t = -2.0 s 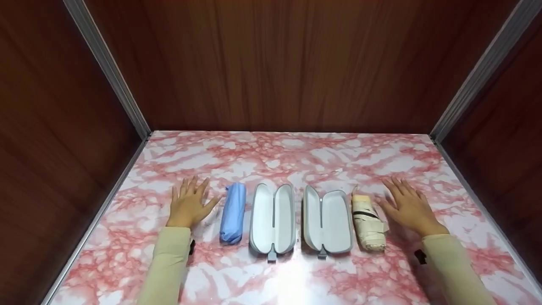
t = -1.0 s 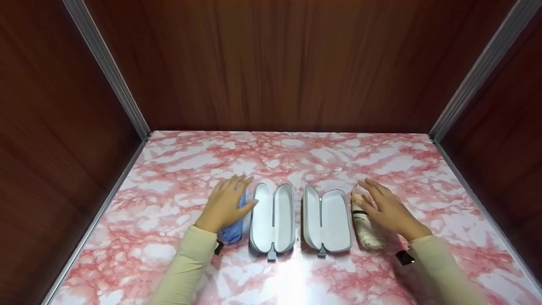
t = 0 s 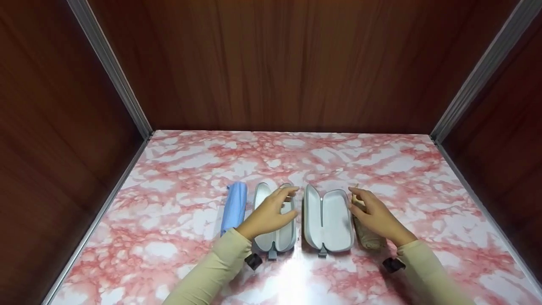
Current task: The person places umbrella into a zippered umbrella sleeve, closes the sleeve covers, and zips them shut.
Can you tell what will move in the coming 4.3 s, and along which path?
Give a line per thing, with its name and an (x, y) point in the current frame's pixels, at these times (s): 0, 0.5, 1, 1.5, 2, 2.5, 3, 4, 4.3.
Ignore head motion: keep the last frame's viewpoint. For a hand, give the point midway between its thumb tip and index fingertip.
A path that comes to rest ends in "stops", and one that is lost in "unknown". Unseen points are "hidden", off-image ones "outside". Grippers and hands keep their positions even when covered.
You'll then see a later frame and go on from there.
left hand: (303, 195) (313, 196) (316, 200) (316, 202) (322, 196) (326, 201) (321, 196) stops
right hand: (352, 195) (353, 197) (350, 203) (350, 203) (350, 204) (349, 204) (348, 205) (362, 201) (372, 207)

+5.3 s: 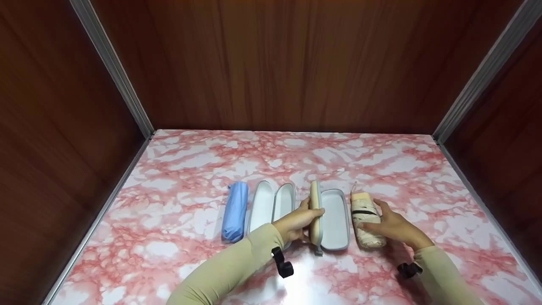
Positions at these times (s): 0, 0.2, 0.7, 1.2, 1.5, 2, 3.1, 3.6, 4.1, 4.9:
beige folded umbrella: (367, 220) (367, 219) (364, 210) (351, 215) (343, 218) (337, 219) stops
right hand: (370, 208) (370, 206) (371, 195) (357, 199) (347, 205) (342, 206) (346, 208) (343, 189) (343, 192) (345, 197)

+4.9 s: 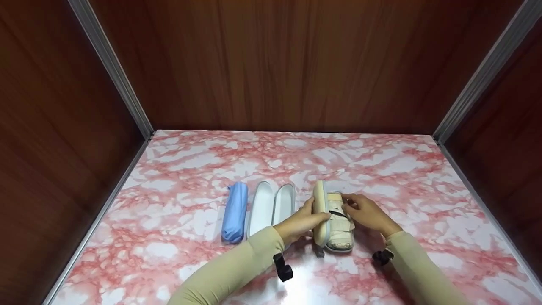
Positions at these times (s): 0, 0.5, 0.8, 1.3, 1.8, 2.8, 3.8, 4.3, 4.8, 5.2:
left hand: (327, 203) (335, 215) (337, 218) (340, 222) (341, 223) (337, 222) (331, 191) (330, 190) unknown
right hand: (346, 197) (346, 198) (346, 198) (350, 198) (351, 202) (347, 208) stops

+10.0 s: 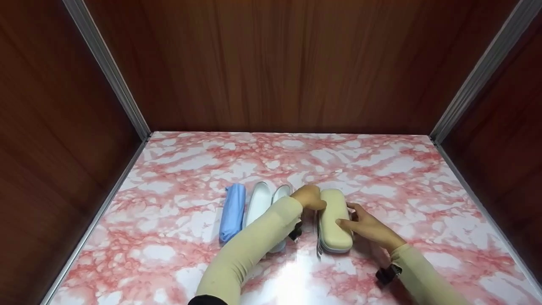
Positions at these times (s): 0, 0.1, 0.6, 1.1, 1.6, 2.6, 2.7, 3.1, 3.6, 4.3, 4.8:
left hand: (323, 201) (325, 203) (333, 209) stops
right hand: (345, 209) (345, 209) (345, 209) (346, 209) (346, 195) (326, 185) (327, 186) (326, 185) (328, 184) (331, 183) (337, 182)

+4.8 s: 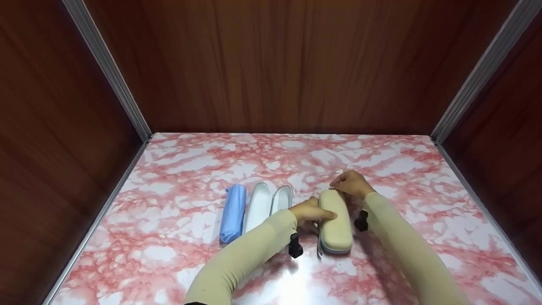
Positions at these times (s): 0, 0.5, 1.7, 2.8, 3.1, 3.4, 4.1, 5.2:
right hand: (337, 182) (340, 185) (347, 191) (349, 198) (348, 198) (351, 200) (351, 202) (353, 213)

